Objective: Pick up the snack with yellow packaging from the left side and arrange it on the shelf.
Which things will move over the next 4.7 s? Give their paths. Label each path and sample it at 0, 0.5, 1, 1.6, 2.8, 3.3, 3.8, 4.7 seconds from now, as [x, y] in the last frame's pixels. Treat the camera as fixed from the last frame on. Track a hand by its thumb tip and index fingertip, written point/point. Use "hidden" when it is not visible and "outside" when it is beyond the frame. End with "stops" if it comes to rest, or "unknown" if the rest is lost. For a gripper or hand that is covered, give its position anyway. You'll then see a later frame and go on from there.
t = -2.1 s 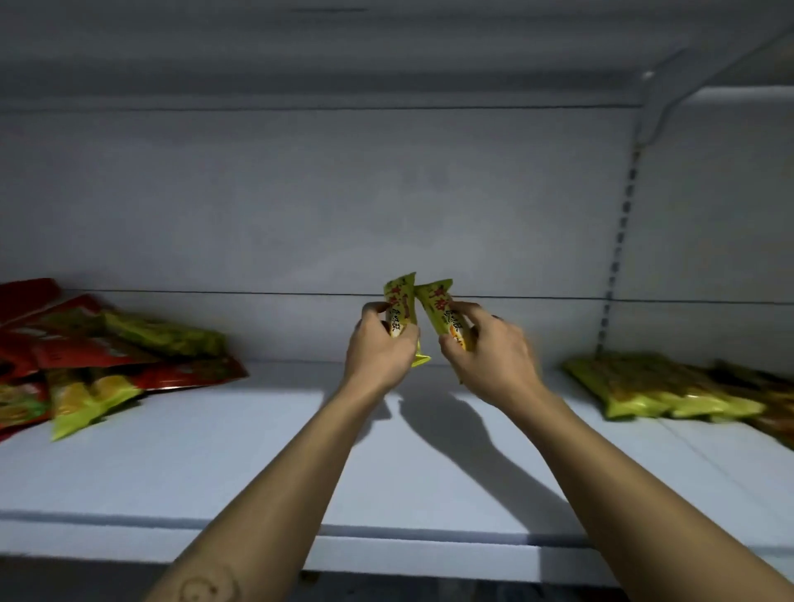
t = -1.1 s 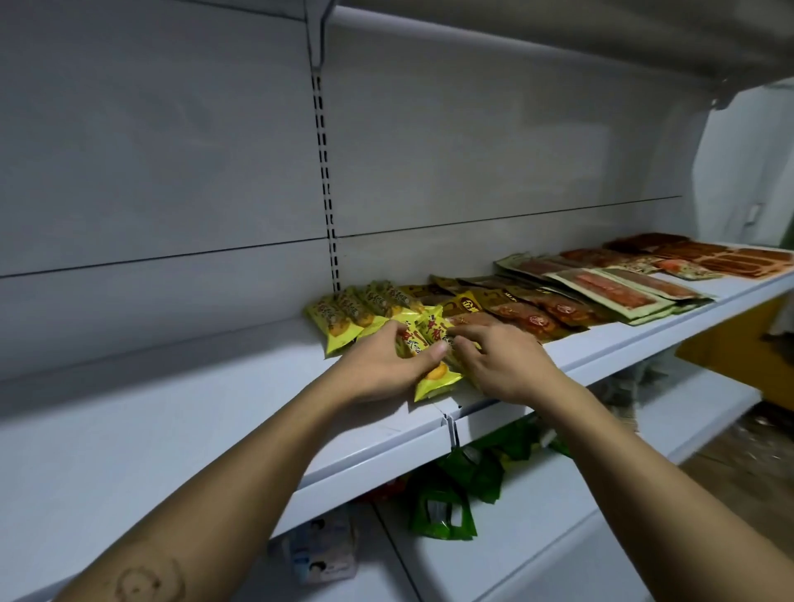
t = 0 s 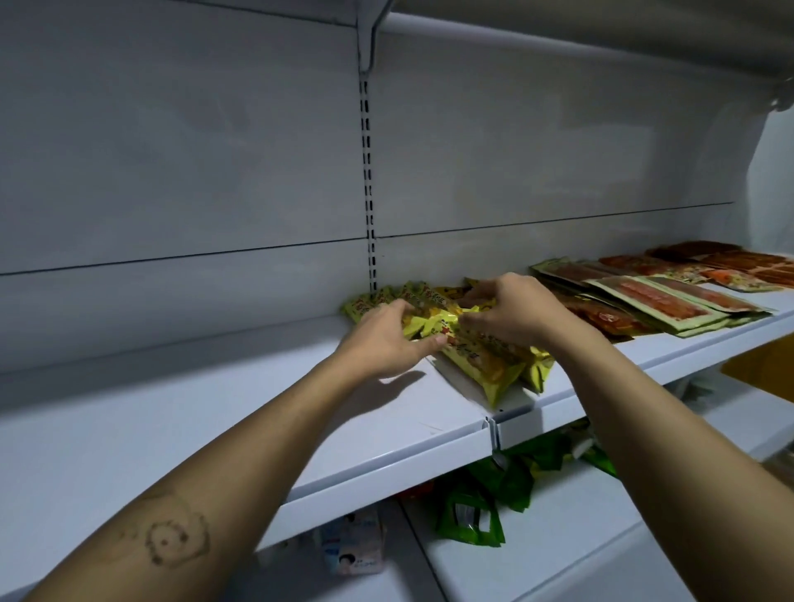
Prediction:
long yellow snack packet: [478, 360] [467, 366] [471, 361] [496, 360] hidden hidden hidden hidden
left hand: [447, 336]/[412, 308] [326, 363]/[312, 341] [451, 373]/[448, 325] [475, 359]/[498, 327] outside outside outside outside
right hand: [454, 315]/[464, 296] [430, 343]/[444, 329] [496, 321]/[495, 306] [490, 335]/[493, 320] outside/[17, 283] outside outside outside

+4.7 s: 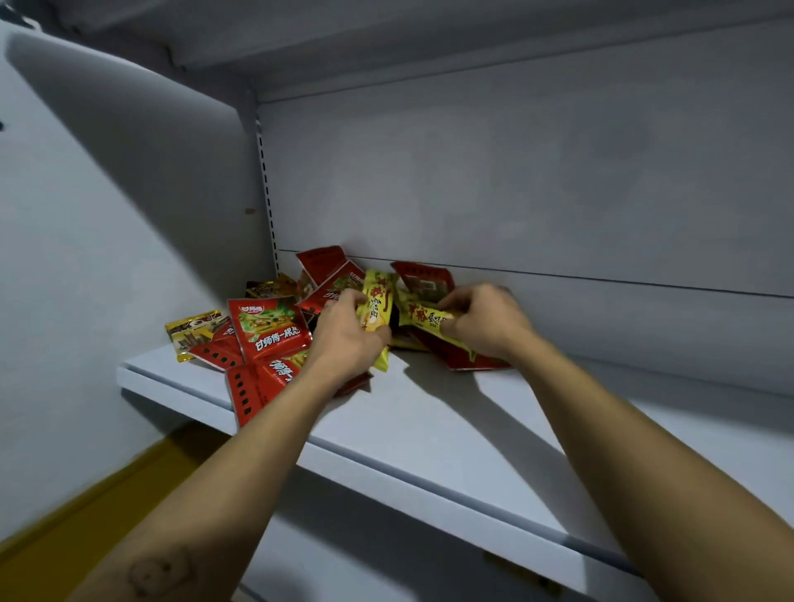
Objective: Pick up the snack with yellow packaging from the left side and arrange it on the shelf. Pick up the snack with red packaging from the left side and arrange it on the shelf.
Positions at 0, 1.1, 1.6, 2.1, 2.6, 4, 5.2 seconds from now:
long yellow snack packet: [377, 313] outside outside outside outside hidden hidden
long yellow snack packet: [434, 321] outside outside outside outside hidden hidden
red snack pouch: [267, 382] hidden hidden hidden hidden [276, 380] [417, 397]
red snack pouch: [469, 354] hidden hidden hidden hidden [466, 355] [504, 384]
left hand: [389, 327]/[366, 295] outside outside unknown
right hand: [437, 320]/[435, 304] outside unknown

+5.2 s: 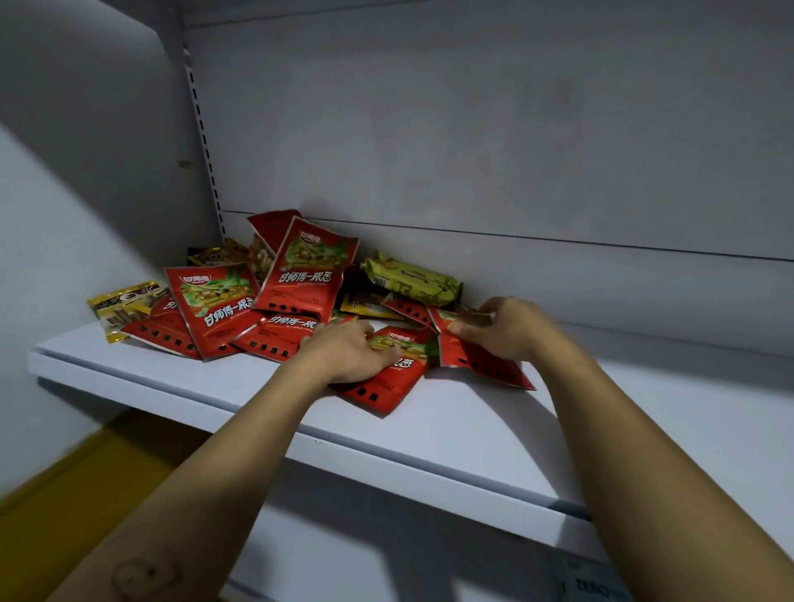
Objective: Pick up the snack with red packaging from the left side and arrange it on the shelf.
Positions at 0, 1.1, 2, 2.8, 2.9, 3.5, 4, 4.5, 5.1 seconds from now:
red snack pouch: [388, 367] [584, 289] outside [758, 390] [767, 398] [784, 384] outside outside outside
red snack pouch: [478, 350] [740, 298] outside outside outside outside outside outside outside
left hand: [405, 349]/[371, 331] [635, 287]/[620, 256] outside outside/[790, 369] outside/[783, 358] outside outside outside [478, 336]/[451, 293]
right hand: [447, 324]/[478, 322] [774, 294]/[785, 248] outside outside outside outside outside outside [496, 340]/[495, 316]

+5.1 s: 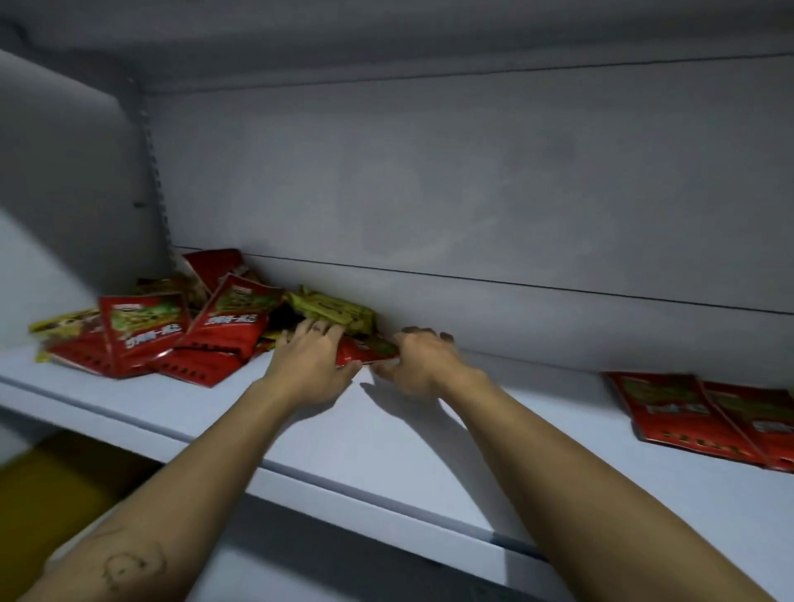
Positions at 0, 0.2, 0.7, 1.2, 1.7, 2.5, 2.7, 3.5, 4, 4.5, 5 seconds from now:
red snack pouch: [232, 317] [232, 317] [232, 317] [232, 317] [235, 317] [351, 256] [451, 285] [718, 464] [710, 471] [733, 483] [724, 482]
red snack pouch: [367, 350] [345, 352] [364, 348] [369, 321] [331, 333] [435, 271] [549, 295] outside outside outside outside
left hand: [361, 359]/[345, 321] [326, 371]/[327, 325] [338, 345]/[345, 339] [289, 334]/[279, 321] [233, 330]/[192, 317] [341, 274]/[336, 262] [449, 306]/[443, 283] [739, 468]/[673, 397] outside/[773, 463] outside [792, 489]/[736, 435]
right hand: [372, 362]/[383, 342] [346, 364]/[351, 349] [360, 333]/[359, 344] [359, 336]/[355, 305] [323, 347]/[315, 334] [413, 289]/[435, 232] [541, 313]/[563, 251] outside outside outside outside

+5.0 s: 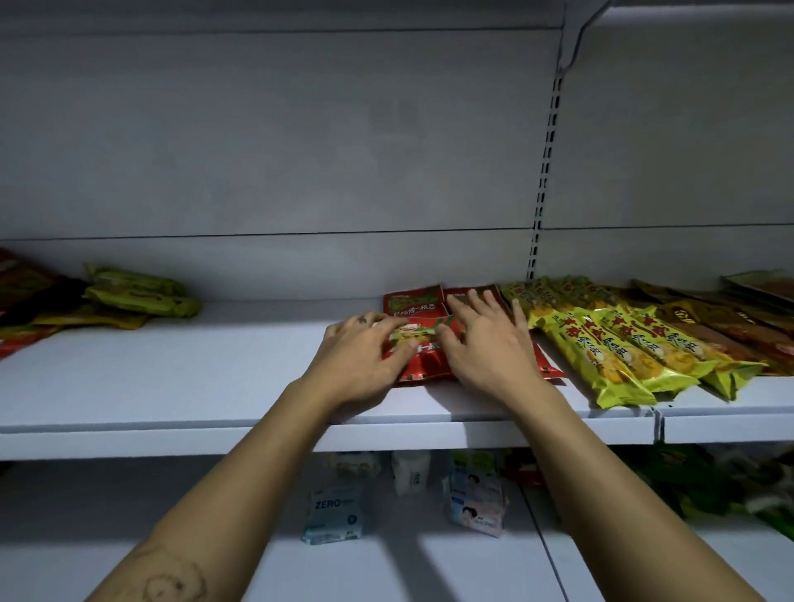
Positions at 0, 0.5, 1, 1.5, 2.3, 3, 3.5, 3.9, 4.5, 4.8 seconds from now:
red snack pouch: outside outside outside outside outside [207, 231] [397, 253] [416, 291] [421, 299] [406, 293]
red snack pouch: outside outside outside outside outside [228, 243] [454, 254] [476, 291] [471, 296] [464, 295]
left hand: [416, 336]/[409, 313] [85, 327]/[76, 305] outside outside outside [213, 259]/[204, 239] [398, 271]/[397, 251] [421, 307]/[407, 290] [427, 316]/[427, 299] [414, 301]/[411, 293]
right hand: [437, 319]/[450, 287] [116, 318]/[148, 272] outside outside/[11, 355] outside [291, 248]/[287, 234] [480, 263]/[473, 245] [481, 290]/[473, 278] [464, 305]/[448, 295] [441, 280]/[432, 269]

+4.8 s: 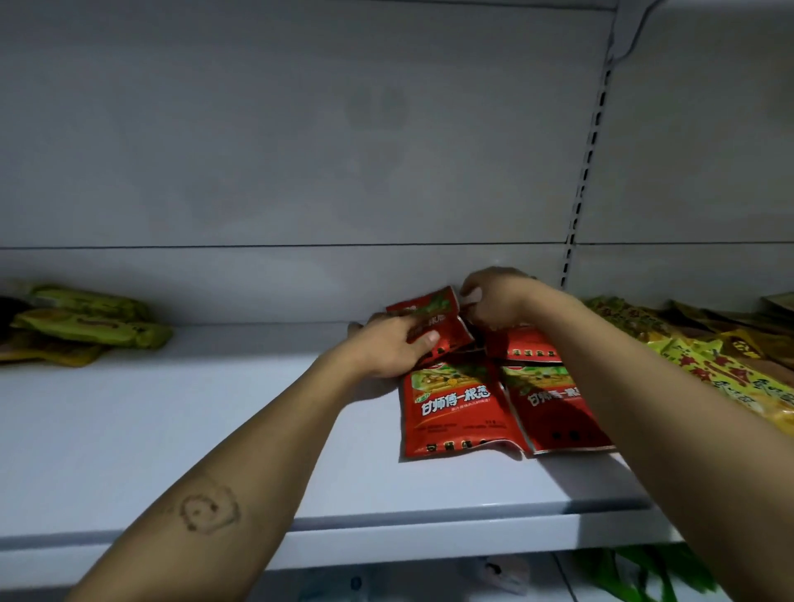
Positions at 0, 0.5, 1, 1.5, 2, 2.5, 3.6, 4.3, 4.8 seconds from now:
red snack pouch: [429, 323] [380, 348] [415, 330] [442, 328] [443, 330] [443, 330] hidden hidden hidden
red snack pouch: [511, 333] [479, 334] [473, 330] [514, 331] [495, 336] hidden hidden hidden hidden
left hand: [440, 334]/[432, 321] [246, 347]/[245, 321] [421, 377]/[425, 332] [477, 348]/[478, 336] [408, 309]/[401, 287] outside outside outside outside
right hand: [471, 307]/[457, 292] [302, 322]/[314, 292] [461, 316]/[462, 307] [491, 339]/[492, 324] [409, 295]/[401, 262] [17, 337]/[39, 290] outside outside outside

